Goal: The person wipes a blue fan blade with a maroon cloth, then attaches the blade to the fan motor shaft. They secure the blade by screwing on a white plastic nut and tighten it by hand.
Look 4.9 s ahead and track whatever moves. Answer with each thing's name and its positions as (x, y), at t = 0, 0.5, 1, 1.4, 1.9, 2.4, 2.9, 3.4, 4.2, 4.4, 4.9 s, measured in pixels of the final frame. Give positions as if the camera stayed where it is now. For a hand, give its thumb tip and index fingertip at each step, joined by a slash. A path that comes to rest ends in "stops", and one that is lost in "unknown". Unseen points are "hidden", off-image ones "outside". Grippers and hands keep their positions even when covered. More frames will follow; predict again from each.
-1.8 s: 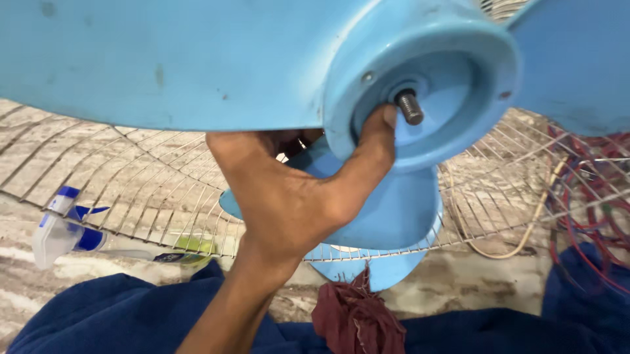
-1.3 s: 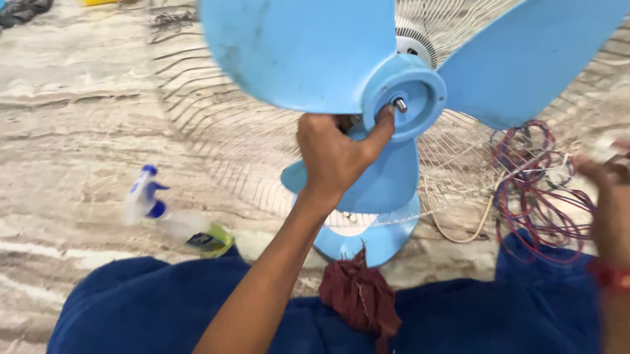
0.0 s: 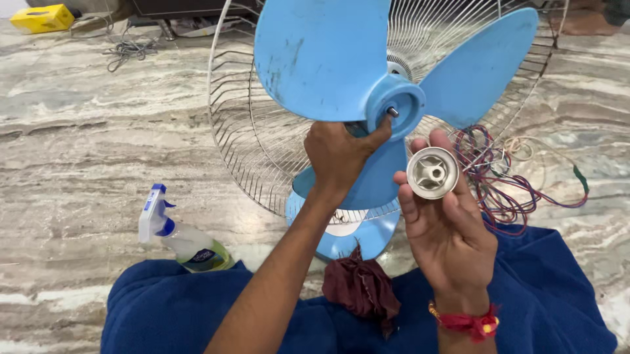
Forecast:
white plastic nut: (432, 173) (432, 179) (435, 120) (427, 118) (405, 118) (402, 116) (404, 114) (407, 113) (403, 115) stops
left hand: (393, 120)/(361, 120) (397, 121)/(362, 118) (399, 124)/(363, 117) (399, 139)/(367, 114) (394, 142)/(365, 117) (388, 142)/(364, 127) stops
right hand: (449, 192)/(438, 139) (428, 200)/(445, 147) (418, 139)/(445, 109) (415, 137)/(438, 106) (405, 136)/(412, 104) (403, 134)/(411, 103) (389, 121)/(424, 119) (397, 101)/(424, 135) (391, 127)/(418, 109) (395, 135)/(406, 103) (397, 139)/(388, 118)

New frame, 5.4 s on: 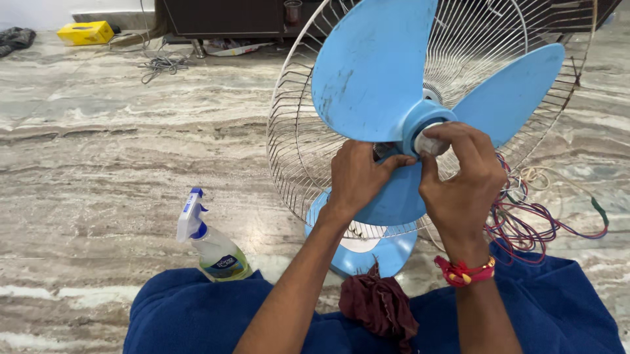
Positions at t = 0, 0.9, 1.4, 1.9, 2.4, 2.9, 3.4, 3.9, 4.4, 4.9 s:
right hand: (425, 152)/(433, 131) (423, 152)/(430, 136) (424, 152)/(422, 142) (429, 138)/(451, 133) (425, 151)/(435, 130) (433, 140)/(456, 125) (425, 152)/(435, 132) (433, 138)/(456, 125) (425, 151)/(432, 130) (438, 139)/(457, 126)

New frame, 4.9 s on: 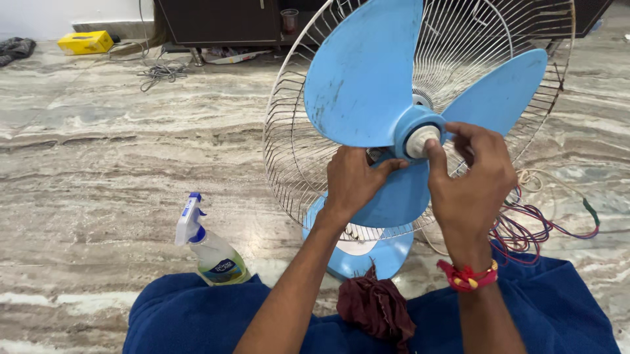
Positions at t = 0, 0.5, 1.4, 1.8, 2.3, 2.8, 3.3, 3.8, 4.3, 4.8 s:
right hand: (428, 142)/(445, 129) (420, 147)/(435, 133) (421, 143)/(441, 139) (416, 154)/(431, 134) (426, 145)/(448, 137) (422, 159)/(427, 134) (418, 147)/(439, 141) (425, 163)/(421, 140) (425, 145)/(439, 134) (423, 161)/(416, 145)

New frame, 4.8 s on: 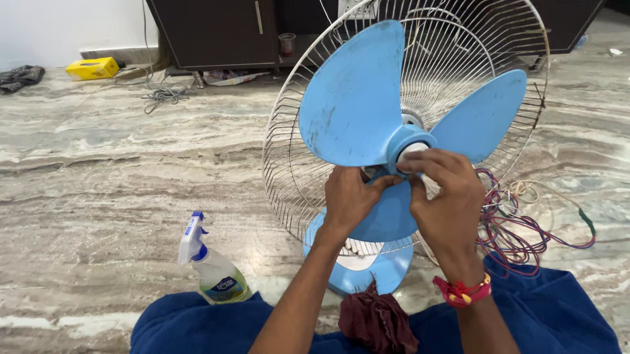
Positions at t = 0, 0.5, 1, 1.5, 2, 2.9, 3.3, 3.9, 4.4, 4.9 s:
right hand: (414, 176)/(406, 160) (414, 163)/(430, 156) (413, 174)/(417, 153) (410, 162)/(428, 156) (411, 172)/(410, 153) (413, 172)/(412, 153) (410, 164)/(423, 155) (395, 190)/(382, 183) (414, 157)/(433, 151) (411, 176)/(412, 160)

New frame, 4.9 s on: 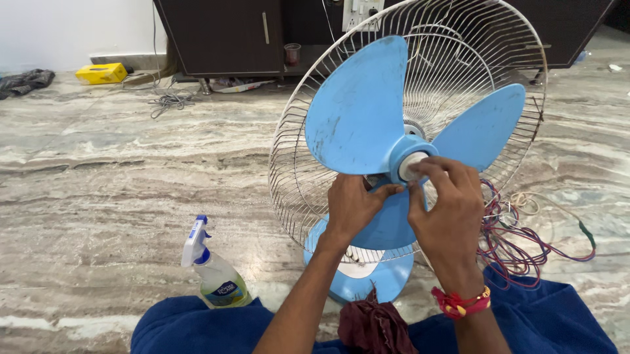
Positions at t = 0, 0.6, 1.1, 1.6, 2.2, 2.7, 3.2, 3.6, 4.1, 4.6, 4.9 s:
right hand: (415, 185)/(416, 168) (403, 191)/(399, 183) (422, 169)/(433, 173) (414, 180)/(422, 161) (398, 190)/(399, 182) (418, 169)/(431, 168) (416, 187)/(403, 178) (417, 174)/(428, 162) (417, 180)/(420, 162) (421, 164)/(435, 164) (414, 179)/(419, 169)

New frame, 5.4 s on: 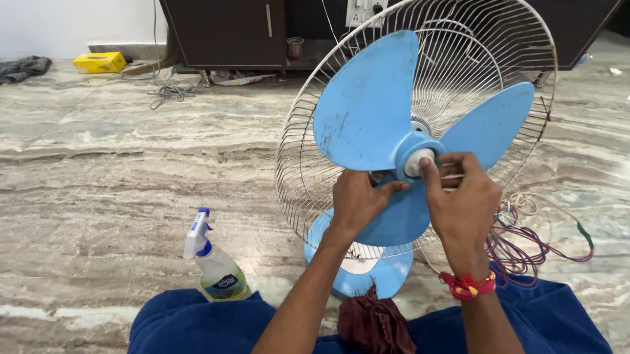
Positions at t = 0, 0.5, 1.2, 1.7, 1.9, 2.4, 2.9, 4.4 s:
right hand: (424, 161)/(441, 160) (421, 177)/(424, 161) (421, 176)/(425, 164) (423, 163)/(437, 163) (419, 172)/(429, 161) (422, 162)/(438, 167) (423, 174)/(433, 156) (419, 158)/(438, 167)

